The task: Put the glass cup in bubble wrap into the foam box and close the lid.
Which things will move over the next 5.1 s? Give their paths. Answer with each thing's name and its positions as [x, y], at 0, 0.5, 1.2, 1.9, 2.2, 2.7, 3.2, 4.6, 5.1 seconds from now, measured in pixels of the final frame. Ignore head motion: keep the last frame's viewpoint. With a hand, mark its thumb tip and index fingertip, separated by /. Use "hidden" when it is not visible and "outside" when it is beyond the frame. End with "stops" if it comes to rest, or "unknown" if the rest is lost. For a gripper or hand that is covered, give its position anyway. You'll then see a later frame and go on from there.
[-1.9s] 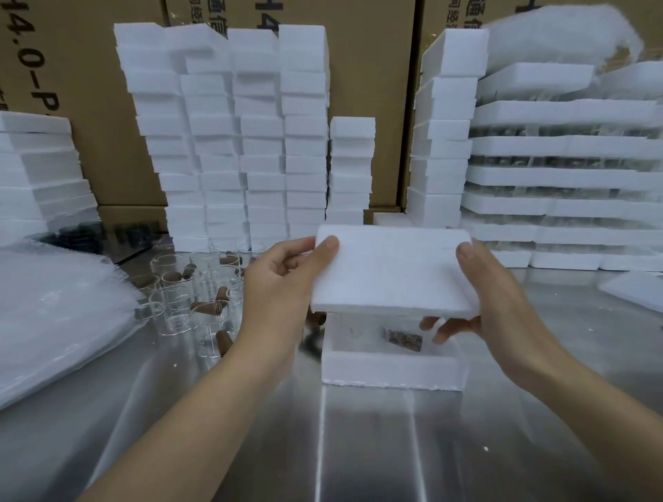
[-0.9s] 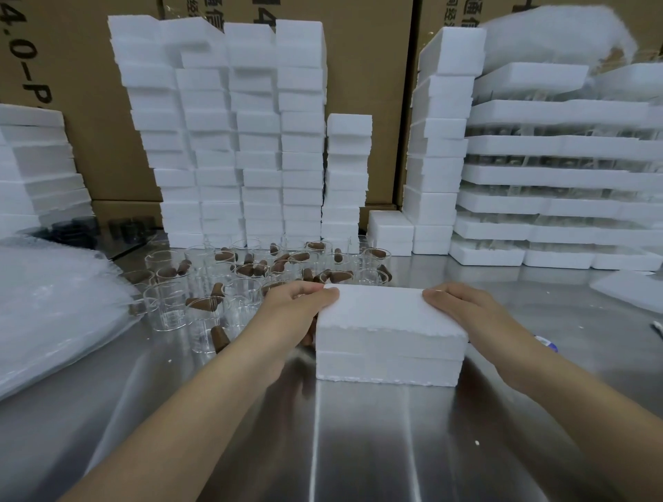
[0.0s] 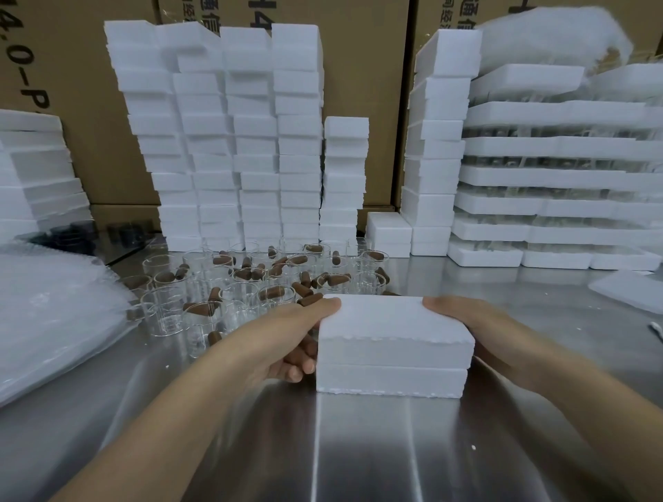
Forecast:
white foam box lid: [394, 330] [396, 330] [376, 290] [411, 189] hidden hidden hidden [391, 196] [391, 196]
white foam box base: [391, 381] [390, 381] [376, 334] [396, 199] hidden hidden hidden [390, 218] [390, 218]
white foam box base: [347, 127] [347, 127] [347, 127] [347, 127] [347, 127] [347, 127] [347, 127] hidden [478, 265]
white foam box lid: [346, 148] [346, 148] [346, 148] [346, 148] [346, 148] [346, 148] [346, 148] hidden [472, 304]
left hand: [340, 304]/[334, 341] [345, 300]/[331, 343] [320, 277]/[323, 309] [391, 322]/[377, 340] unknown
right hand: [421, 302]/[409, 308] [443, 378]/[416, 305] [439, 343]/[423, 255] [403, 215]/[439, 187] unknown

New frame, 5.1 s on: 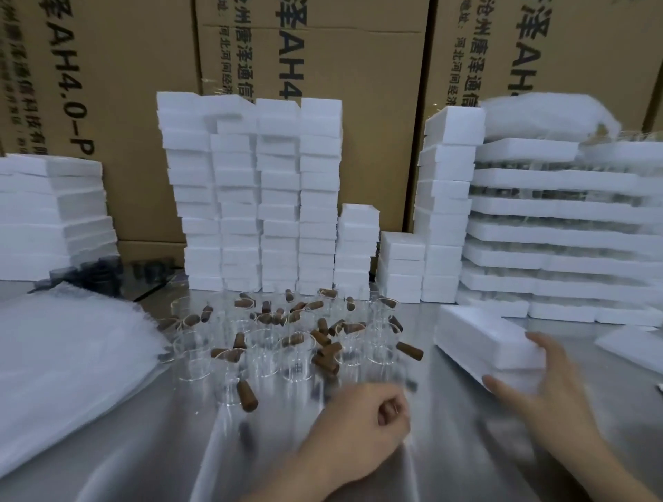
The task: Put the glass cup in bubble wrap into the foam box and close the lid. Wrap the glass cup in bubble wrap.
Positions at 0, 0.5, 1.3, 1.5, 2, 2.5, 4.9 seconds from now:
white foam box base: [491, 335] [499, 354] stops
white foam box lid: [485, 364] [527, 418] stops
bubble wrap pouch: hidden [21, 374] [13, 336] [200, 307] [371, 472] [385, 480] outside
glass cup with wooden handle: [381, 344] [381, 344] [381, 344] [381, 344] [381, 344] [382, 345] [397, 308]
left hand: [406, 415]/[406, 419] [297, 306]/[301, 310] [167, 305]/[115, 277] [272, 300]/[280, 257] [500, 454]/[484, 418] [414, 463]/[424, 419] [487, 416]/[463, 303]
right hand: [484, 385]/[520, 337] [460, 373]/[465, 345] [425, 417]/[421, 370] [428, 411]/[423, 367] [453, 390]/[439, 366] [413, 357]/[415, 355] unknown

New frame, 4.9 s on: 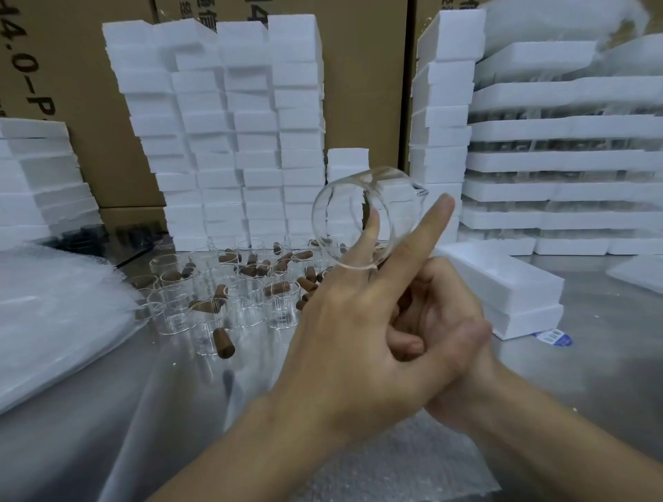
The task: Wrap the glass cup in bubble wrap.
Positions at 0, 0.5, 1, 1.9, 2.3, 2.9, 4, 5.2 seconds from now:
bubble wrap pouch: [399, 455] [399, 455] [399, 455] [399, 455] [399, 455] [399, 455] [399, 455] [351, 340]
glass cup with wooden handle: [368, 217] [358, 227] [390, 204] [371, 217] [380, 210] [384, 215] [374, 244] [394, 263]
left hand: [472, 324]/[442, 193] [445, 315]/[439, 232] [416, 268]/[372, 174] [376, 246]/[329, 182] [376, 244]/[352, 200] [380, 255]/[310, 150] [379, 288]/[355, 228] [343, 265]/[346, 254]

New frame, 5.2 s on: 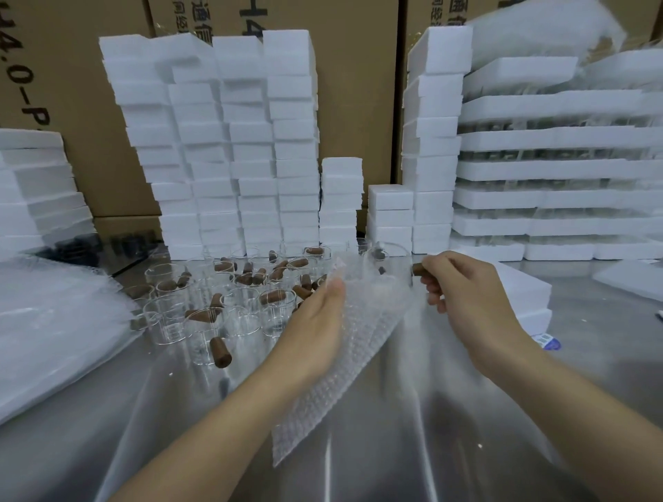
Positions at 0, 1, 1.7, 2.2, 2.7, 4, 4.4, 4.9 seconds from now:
bubble wrap pouch: [347, 347] [369, 397] [293, 313] [378, 278] [389, 289] [372, 277] [359, 295] [377, 292]
glass cup with wooden handle: [387, 271] hidden hidden [363, 255] [373, 259] [347, 268] [346, 278] [372, 284]
left hand: [338, 273]/[341, 263] [386, 302]/[400, 271] [415, 316]/[432, 298] [342, 249]/[317, 209] [373, 272]/[350, 238] [320, 241]/[332, 248] [350, 266]/[354, 265] [364, 265]/[367, 277]
right hand: [424, 259]/[413, 279] [391, 346]/[407, 360] [396, 346]/[396, 359] [384, 305]/[372, 297] [381, 303]/[369, 295] [430, 232]/[396, 236] [358, 299]/[370, 253] [409, 266]/[403, 264]

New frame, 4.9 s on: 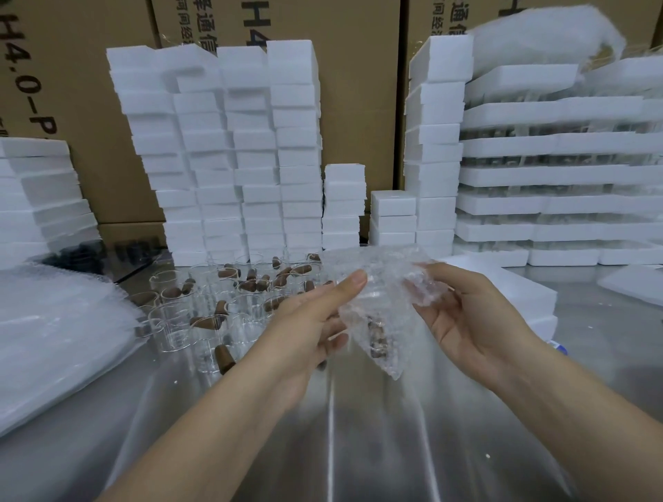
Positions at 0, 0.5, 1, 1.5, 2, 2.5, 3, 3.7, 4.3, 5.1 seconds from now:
white foam box base: [514, 287] [514, 287] [514, 287] [514, 287] [514, 287] [514, 287] [471, 280] [361, 312] [383, 362] [391, 382]
bubble wrap pouch: [383, 303] [384, 296] [365, 310] [379, 322] [361, 309] [369, 322] [339, 285] [303, 246] [356, 295] [385, 331]
glass cup with wooden handle: [377, 292] [384, 286] [364, 298] [377, 308] [357, 299] [364, 297] [327, 285] [294, 259] [344, 295] [368, 329]
left hand: [369, 274]/[371, 285] [378, 268]/[378, 282] [365, 272]/[370, 283] [372, 283]/[381, 291] [355, 275]/[362, 286] [364, 276]/[360, 288] [342, 265]/[337, 269] [328, 254]/[305, 235] [381, 323]/[343, 267] [388, 363]/[374, 304]
right hand: [414, 274]/[407, 273] [408, 273]/[400, 274] [385, 287]/[384, 310] [394, 287]/[406, 278] [352, 309]/[339, 297] [366, 298]/[361, 319] [475, 299]/[489, 273] [401, 328]/[396, 322] [425, 368]/[421, 366] [434, 343]/[438, 346]

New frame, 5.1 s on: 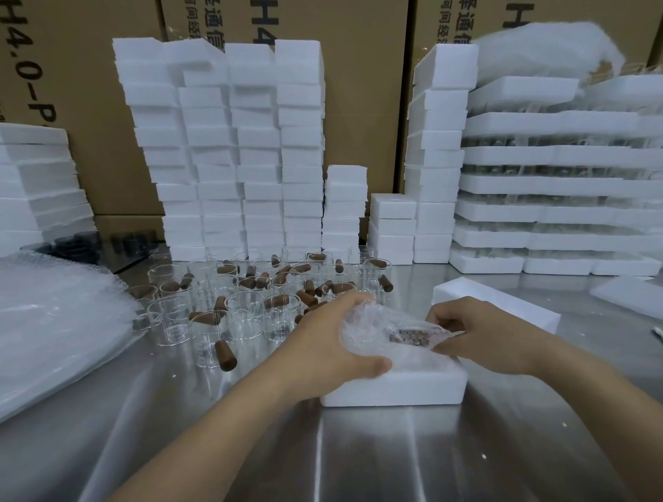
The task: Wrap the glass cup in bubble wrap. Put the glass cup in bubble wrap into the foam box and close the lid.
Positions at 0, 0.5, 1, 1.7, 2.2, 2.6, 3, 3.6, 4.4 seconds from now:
white foam box lid: [502, 304] [502, 304] [502, 304] [502, 304] [502, 304] [502, 304] [502, 304] [475, 290] [395, 288]
bubble wrap pouch: [385, 331] [389, 344] [376, 341] [372, 340] [369, 340] [375, 336] [379, 342] [380, 347] [383, 353]
glass cup with wooden handle: [368, 329] [372, 342] [370, 340] [359, 341] [359, 341] [359, 336] [359, 339] [365, 345] [365, 352]
left hand: [388, 363]/[376, 305] [391, 336]/[383, 295] [393, 341]/[390, 319] [365, 361]/[360, 304] [352, 323]/[343, 293] [375, 344]/[367, 309] [378, 336]/[372, 321] [371, 320]/[363, 283] [329, 258]/[334, 263]
right hand: [432, 345]/[437, 348] [417, 317]/[417, 330] [384, 327]/[393, 335] [383, 369]/[375, 323] [379, 359]/[384, 339] [377, 352]/[364, 316] [379, 338]/[366, 324] [477, 308]/[502, 299] [447, 257]/[441, 276]

